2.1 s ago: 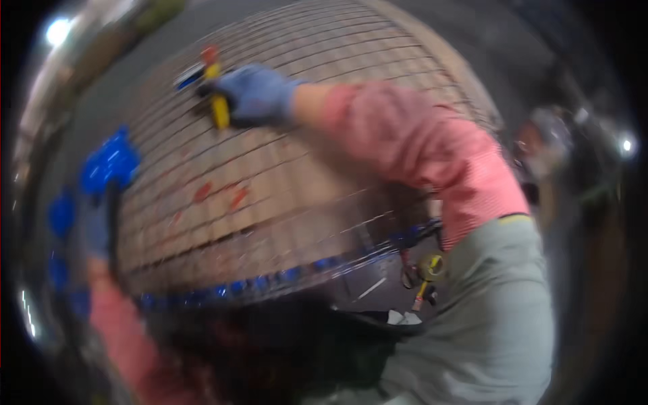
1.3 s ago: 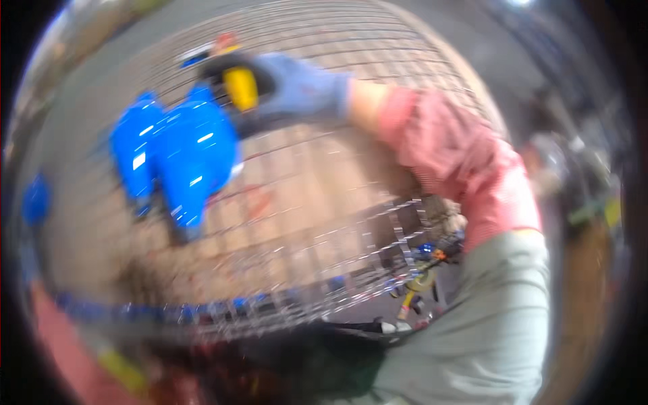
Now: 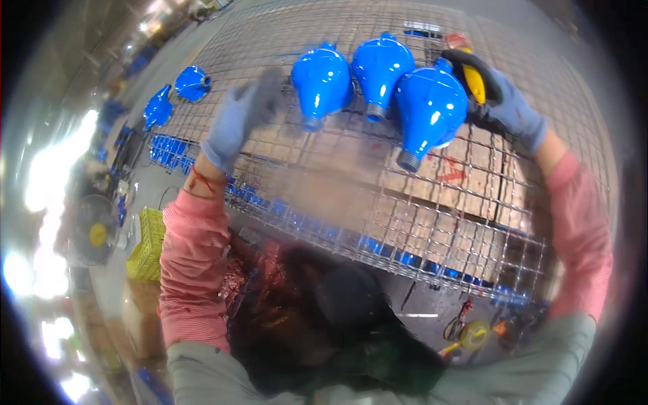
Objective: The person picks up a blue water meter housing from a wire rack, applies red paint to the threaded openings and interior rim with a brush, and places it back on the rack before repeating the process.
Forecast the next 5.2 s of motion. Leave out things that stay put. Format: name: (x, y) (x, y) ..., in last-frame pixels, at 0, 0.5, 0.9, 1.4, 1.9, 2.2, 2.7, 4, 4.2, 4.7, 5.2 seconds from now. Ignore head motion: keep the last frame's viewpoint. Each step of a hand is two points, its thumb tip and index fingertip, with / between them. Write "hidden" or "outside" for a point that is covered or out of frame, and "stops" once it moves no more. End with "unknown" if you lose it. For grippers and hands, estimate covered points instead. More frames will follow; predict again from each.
yellow-handled paintbrush: (470, 73) (465, 79) (464, 76) (470, 77) (467, 73) (490, 55) (273, 341) (206, 327) (211, 307) (204, 266) (217, 252)
blue water meter housing: (192, 83) (205, 73) (276, 76) (278, 86) stops
blue water meter housing: (158, 107) (158, 107) (158, 107) (154, 114) (199, 289) (281, 359) (256, 403) (191, 371) (191, 360) (171, 369) (171, 362)
left hand: (264, 83)/(264, 79) (226, 92)/(225, 82) (262, 102)/(277, 90) (163, 114)/(141, 111) (164, 300)/(163, 288) (276, 363)/(263, 354) (261, 399)/(243, 388) (182, 359)/(185, 354) (174, 364)/(174, 355) (171, 391)/(159, 370) (172, 384)/(164, 358)
right hand: (465, 107)/(454, 60) (461, 114)/(448, 63) (462, 109)/(454, 62) (469, 113)/(459, 62) (460, 101)/(449, 61) (480, 66)/(479, 37) (279, 349)/(255, 329) (215, 339)/(198, 312) (211, 310)/(205, 296) (202, 270)/(203, 262) (214, 248)/(217, 246)

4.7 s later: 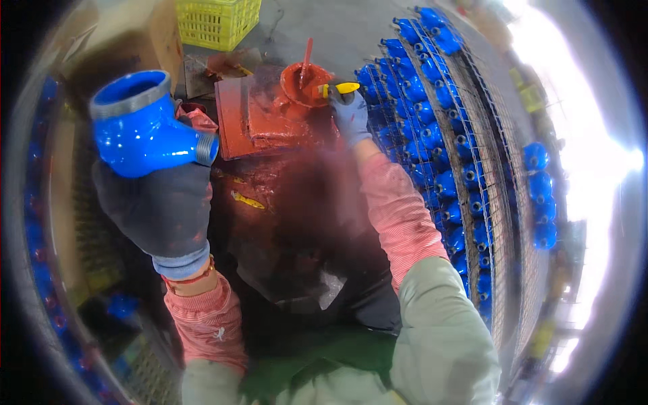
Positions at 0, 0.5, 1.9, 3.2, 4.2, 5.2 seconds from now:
yellow-handled paintbrush: (330, 90) (362, 104) (447, 168) (393, 127) (388, 126) (370, 124)
blue water meter housing: (147, 127) (185, 116) (332, 165) (305, 178) (327, 159) (304, 161)
left hand: (95, 172)/(137, 99) (126, 160)/(182, 95) (343, 212)/(297, 133) (273, 164)/(346, 181) (326, 183)/(304, 126) (286, 158)/(312, 154)
right hand: (328, 90)/(330, 86) (373, 101)/(367, 102) (472, 177)/(457, 158) (411, 123)/(393, 112) (385, 125)/(382, 117) (385, 128)/(369, 115)

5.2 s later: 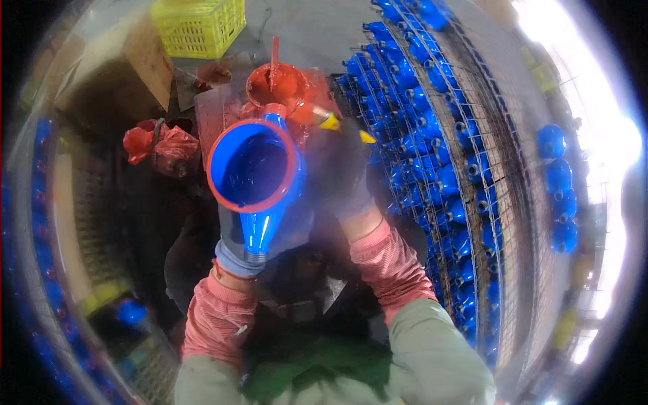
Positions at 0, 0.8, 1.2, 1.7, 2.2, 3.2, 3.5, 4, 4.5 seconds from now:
yellow-handled paintbrush: (332, 123) (346, 135) (360, 131) (287, 134) (374, 204) (390, 304) (377, 326) (395, 273) (348, 249)
blue water meter housing: (257, 174) (294, 181) (285, 207) (282, 204) (265, 158) (285, 289) (280, 293) (237, 313) hidden
left hand: (242, 172)/(278, 162) (304, 197)/(281, 159) (255, 184)/(270, 165) (272, 211)/(288, 180) (221, 154)/(274, 136) (291, 304)/(265, 285) (288, 306)/(269, 279) (237, 340)/(193, 282) unknown
right hand: (349, 126)/(331, 112) (326, 134)/(337, 124) (382, 119)/(367, 113) (329, 140)/(292, 138) (396, 207)/(373, 209) (398, 308)/(388, 293) (381, 339)/(375, 312) (410, 275)/(396, 262) (364, 248)/(350, 241)

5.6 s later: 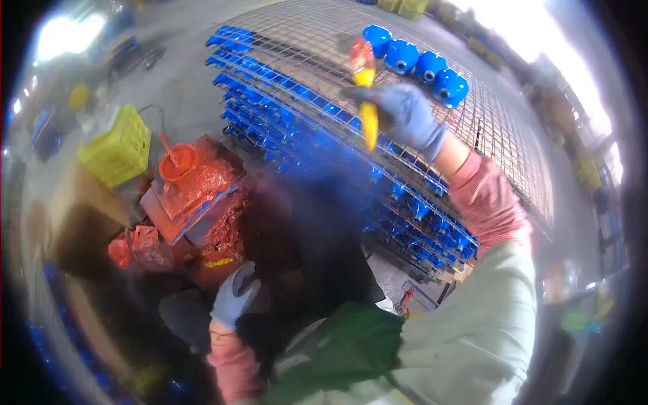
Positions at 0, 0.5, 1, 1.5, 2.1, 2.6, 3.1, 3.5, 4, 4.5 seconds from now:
yellow-handled paintbrush: (366, 91) (441, 80) (438, 49) (247, 141) (197, 153) (221, 144) (214, 150) (199, 165) (199, 169) (200, 170)
blue water meter housing: (451, 89) (428, 97) (380, 116) (157, 211) (102, 243) (114, 231) (162, 211) (177, 209) (172, 207) (177, 217)
left hand: (260, 291)/(252, 270) (254, 287)/(245, 278) (291, 241)/(280, 214) (123, 217)/(144, 186) (91, 277)/(93, 239) (101, 265)/(108, 226) (195, 233)/(143, 213) (200, 238)/(159, 211) (199, 231)/(152, 210) (148, 233)/(173, 212)
right hand: (369, 120)/(349, 94) (440, 106)/(428, 85) (407, 86)/(410, 50) (249, 155)/(240, 127) (195, 154)/(199, 150) (221, 139)/(221, 142) (224, 131)/(209, 134) (203, 160)/(203, 153) (200, 164)/(203, 162) (205, 165)/(204, 162)

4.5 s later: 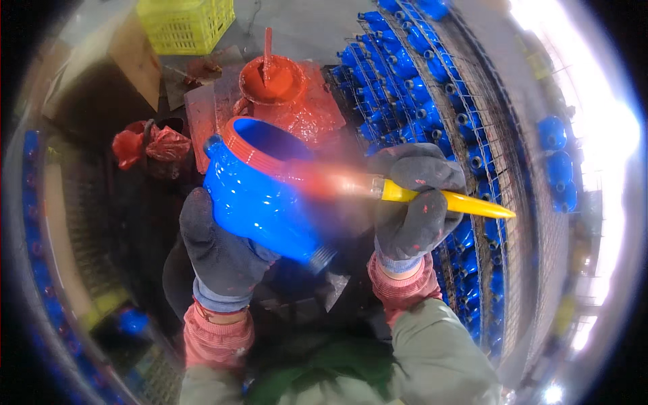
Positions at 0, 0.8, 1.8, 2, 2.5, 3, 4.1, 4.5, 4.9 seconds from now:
yellow-handled paintbrush: (397, 191) (363, 134) (367, 130) (357, 136) (365, 125) (365, 110) (360, 123) (367, 165) (372, 203)
blue water meter housing: (263, 197) (282, 230) (278, 178) (288, 185) (286, 207) (264, 177) (288, 203) (265, 200) (305, 193)
left hand: (193, 197)/(245, 165) (270, 226)/(321, 235) (298, 203)/(254, 145) (301, 209)/(265, 151) (244, 193)/(261, 167) (212, 173)/(269, 158) (242, 182)/(269, 166) (274, 198)/(284, 197) (224, 181)/(301, 160)
right hand: (426, 204)/(407, 177) (385, 122)/(364, 108) (371, 124)/(366, 104) (343, 134)/(345, 121) (375, 122)/(355, 111) (392, 114)/(362, 106) (379, 120)/(359, 110) (325, 137)/(288, 128) (354, 129)/(304, 126)

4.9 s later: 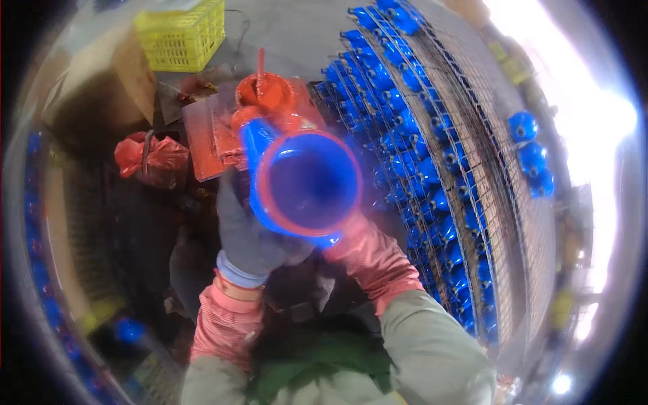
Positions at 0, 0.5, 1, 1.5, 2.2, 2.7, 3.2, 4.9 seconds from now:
yellow-handled paintbrush: (358, 197) (364, 233) (398, 291) (400, 309) (384, 345) (408, 314) (401, 318) (385, 309)
blue water meter housing: (301, 184) (252, 173) (300, 304) (282, 288) (277, 292) (287, 303) (314, 321) (311, 326)
left hand: (232, 175)/(297, 157) (223, 186)/(248, 152) (304, 310)/(303, 312) (249, 300)/(282, 268) (240, 303)/(273, 283) (281, 322)/(272, 281) (318, 338)/(301, 307) (307, 338)/(288, 299)
right hand: (340, 136)/(297, 134) (388, 234)/(366, 223) (416, 298)/(402, 278) (414, 309)/(401, 299) (384, 351)/(383, 341) (418, 320)/(408, 308) (409, 319)/(408, 308) (383, 313)/(385, 305)

